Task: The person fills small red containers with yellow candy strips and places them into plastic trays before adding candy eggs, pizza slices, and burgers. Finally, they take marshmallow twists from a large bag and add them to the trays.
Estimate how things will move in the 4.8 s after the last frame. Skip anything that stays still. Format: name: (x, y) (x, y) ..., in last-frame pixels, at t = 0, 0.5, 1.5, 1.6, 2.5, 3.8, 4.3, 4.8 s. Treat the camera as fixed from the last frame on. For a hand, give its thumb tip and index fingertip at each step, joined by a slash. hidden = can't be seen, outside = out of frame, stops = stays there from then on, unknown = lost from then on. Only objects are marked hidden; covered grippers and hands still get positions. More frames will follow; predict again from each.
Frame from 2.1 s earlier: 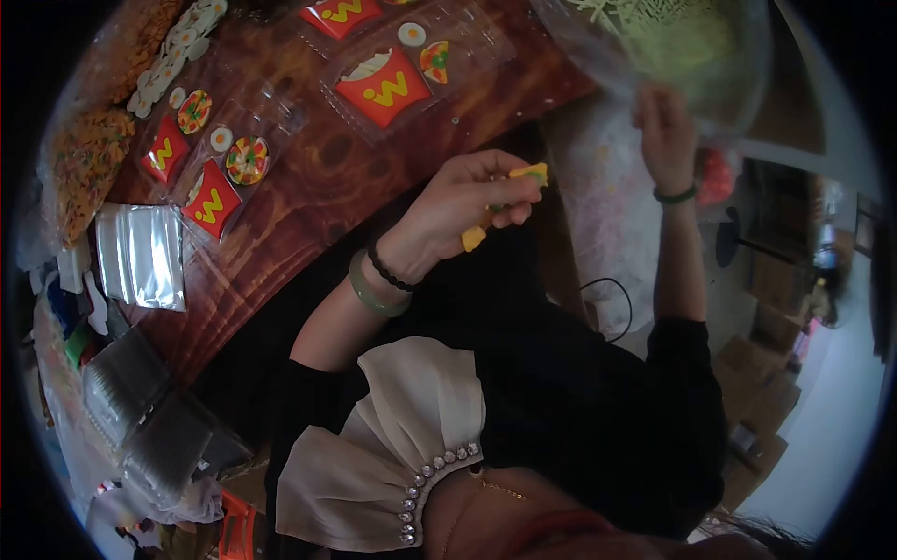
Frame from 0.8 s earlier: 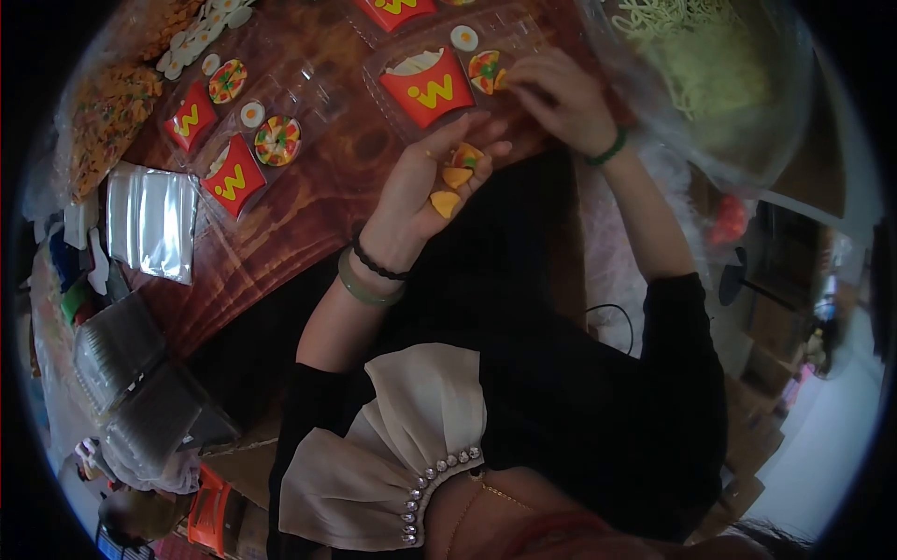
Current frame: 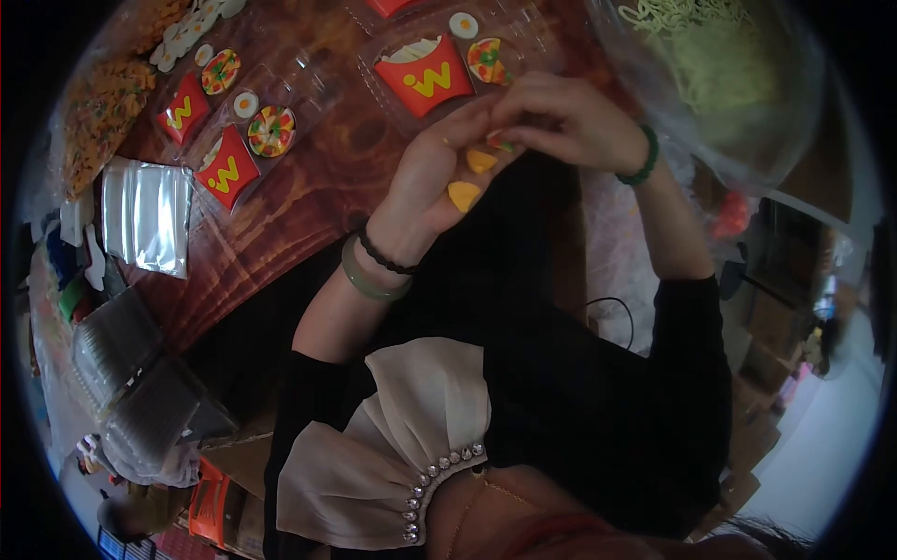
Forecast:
handful of candy pizza slices: (474, 175) (471, 153) (474, 155) (474, 155) (475, 146) (459, 157) (449, 146) (357, 114)
candy pizza slice: (502, 143) (504, 62) (491, 60) (493, 60) hidden hidden hidden hidden
candy pizza slice: hidden (487, 125) (485, 125) (485, 126) (495, 113) (493, 58) (488, 55) hidden
left hand: (479, 108)/(505, 96) (480, 102)/(500, 87) (481, 109)/(490, 82) (482, 111)/(485, 79) (460, 85)/(503, 78) (464, 88)/(480, 76) (443, 77)/(470, 65) (308, 75)/(328, 59)
right hand: (516, 137)/(511, 122) (519, 60)/(521, 51) (515, 71)/(510, 57) (516, 72)/(511, 56) (518, 95)/(506, 76) (507, 55)/(501, 42) (511, 75)/(504, 59) (345, 133)/(316, 115)

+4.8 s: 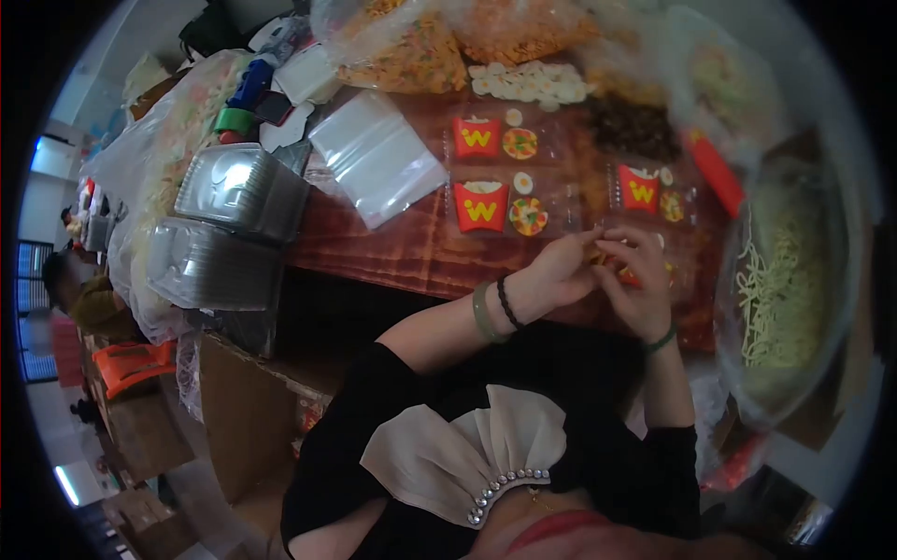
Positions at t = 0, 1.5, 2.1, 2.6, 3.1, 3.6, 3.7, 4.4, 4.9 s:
handful of orange candy burgers: hidden outside (509, 187) (505, 175) (501, 164) (501, 171) (502, 174) (528, 219) (517, 233)
orange candy burger: hidden hidden hidden (525, 161) (538, 123) hidden hidden hidden hidden
orange candy burger: hidden hidden hidden hidden hidden hidden hidden (541, 205) (541, 179)
left hand: (591, 216)/(608, 219) outside (499, 160)/(518, 150) (495, 150)/(509, 140) (496, 139)/(510, 133) (494, 146)/(514, 140) (497, 150)/(518, 143) (531, 199)/(545, 188) (518, 214)/(534, 201)
right hand: (608, 270)/(608, 253) (640, 243)/(643, 228) (533, 196)/(536, 180) (535, 172)/(529, 159) (538, 133)/(535, 121) (533, 115)/(531, 107) (528, 129)/(521, 119) (553, 209)/(545, 197) (547, 181)/(546, 169)

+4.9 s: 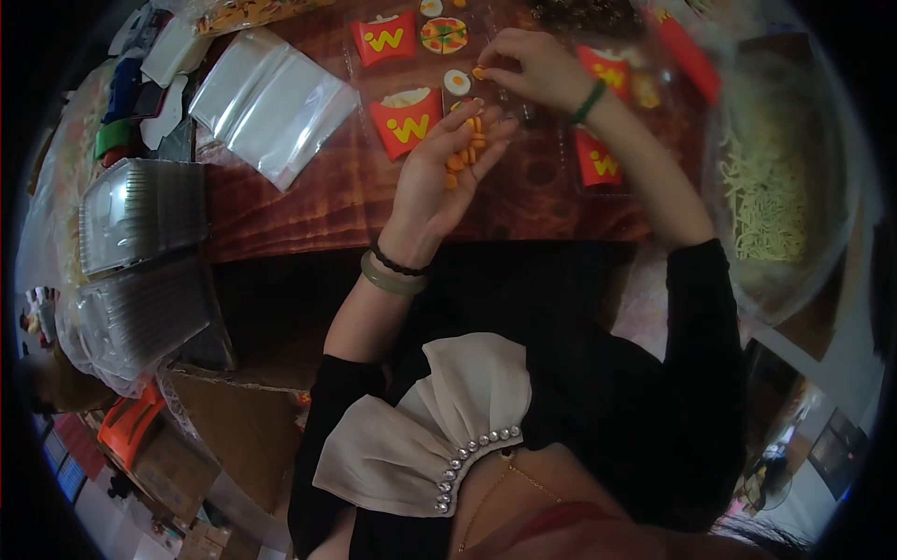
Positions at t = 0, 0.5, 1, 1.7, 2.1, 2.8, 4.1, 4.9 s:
handful of orange candy burgers: (465, 148) (478, 141) (589, 124) (613, 120) hidden hidden hidden hidden
left hand: (463, 124)/(479, 103) (466, 108)/(497, 95) (605, 99)/(617, 97) (634, 95)/(640, 97) unknown
right hand: (491, 74)/(487, 60) (507, 81)/(499, 73) (642, 93)/(639, 82) (648, 42)/(647, 33) (665, 56)/(666, 44) (658, 124)/(653, 108) (692, 143)/(694, 132) (691, 158)/(693, 145)

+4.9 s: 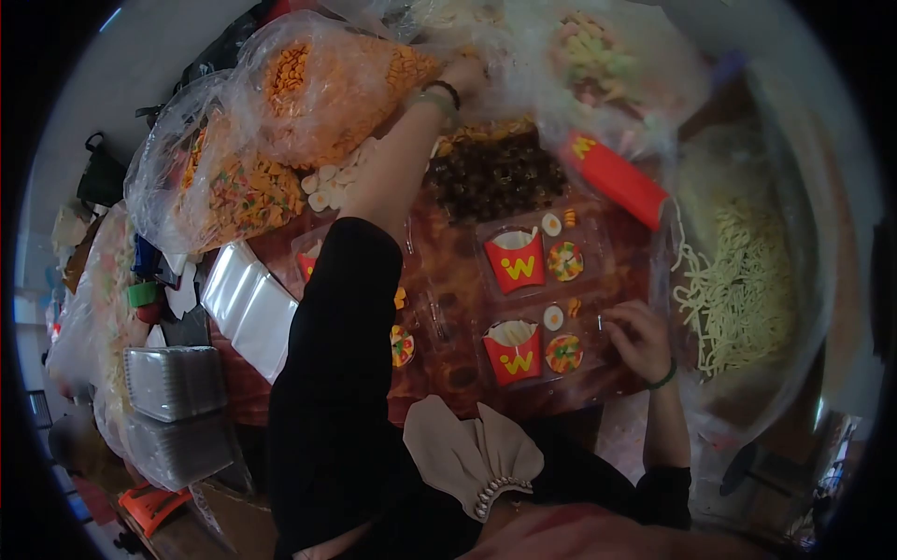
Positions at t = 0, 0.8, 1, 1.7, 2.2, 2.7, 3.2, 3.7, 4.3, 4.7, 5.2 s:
handful of yellow candy hot dogs: hidden (469, 91) (536, 216) (535, 290) (552, 305) (557, 344) (539, 384) (480, 367) (381, 372) (383, 376) (403, 396)
yellow candy hot dog: hidden hidden hidden hidden hidden hidden hidden hidden (393, 351) (391, 349) (411, 355)
left hand: (479, 84)/(475, 81) (459, 73)/(470, 72) (518, 197)/(534, 190) (536, 291)/(540, 278) (541, 300)/(554, 298) (562, 333)/(575, 323) (542, 369)/(559, 369) (465, 351)/(490, 347) (365, 356)/(391, 338) (366, 353)/(391, 340) (383, 359)/(410, 362)
right hand: (611, 327)/(611, 313) (604, 275)/(602, 259) (581, 226)/(573, 207) (574, 305)/(569, 294) (580, 237)/(588, 229) (599, 329)/(599, 313) (586, 327)/(589, 320) (494, 372)/(484, 358) (367, 262)/(366, 247) (376, 359)/(371, 347) (402, 374)/(398, 364)

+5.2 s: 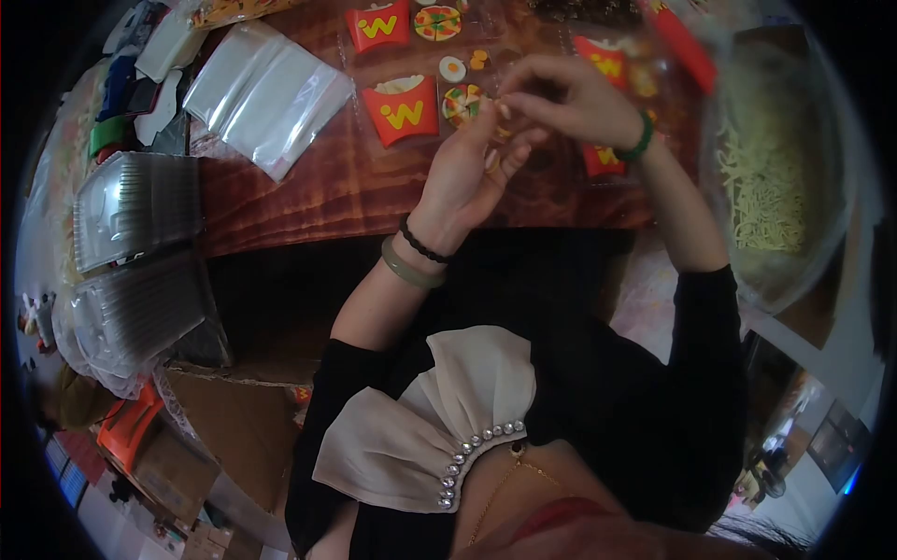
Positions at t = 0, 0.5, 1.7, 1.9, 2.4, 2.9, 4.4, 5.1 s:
handful of yellow candy hot dogs: (493, 154) (481, 167) hidden hidden hidden hidden hidden hidden
yellow candy hot dog: (503, 109) (492, 81) stops
handful of brown cola candies: hidden hidden hidden hidden outside outside (571, 23) (479, 170)
left hand: (478, 99)/(512, 108) (477, 118)/(497, 115) outside outside outside outside outside/(589, 1) (470, 118)/(492, 114)
right hand: (514, 110)/(506, 101) (500, 81)/(494, 71) (634, 25)/(633, 12) (614, 14)/outside outside outside outside (506, 112)/(498, 102)

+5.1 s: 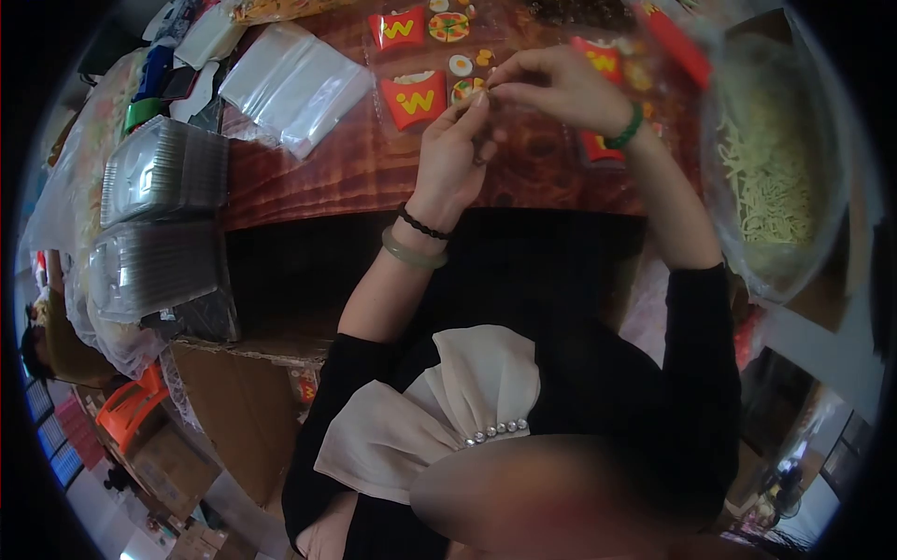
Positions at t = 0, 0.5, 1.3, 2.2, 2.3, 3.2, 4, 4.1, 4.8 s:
handful of brown cola candies: (482, 143) (465, 153) (471, 152) (480, 118) (468, 101) (464, 92) (561, 111) (576, 118) (618, 176)
left hand: (473, 96)/(493, 94) (463, 112)/(482, 111) (471, 111)/(486, 111) (494, 76)/(514, 94) (479, 61)/(500, 72) (440, 56)/(480, 52) (552, 70)/(586, 81) (570, 77)/(600, 90) (630, 146)/(646, 156)
right hand: (503, 89)/(498, 83) (513, 89)/(509, 86) (505, 104)/(499, 93) (505, 82)/(493, 81) (505, 39)/(496, 39) (471, 32)/(465, 24) (586, 99)/(583, 88) (608, 104)/(606, 94) (674, 161)/(676, 153)

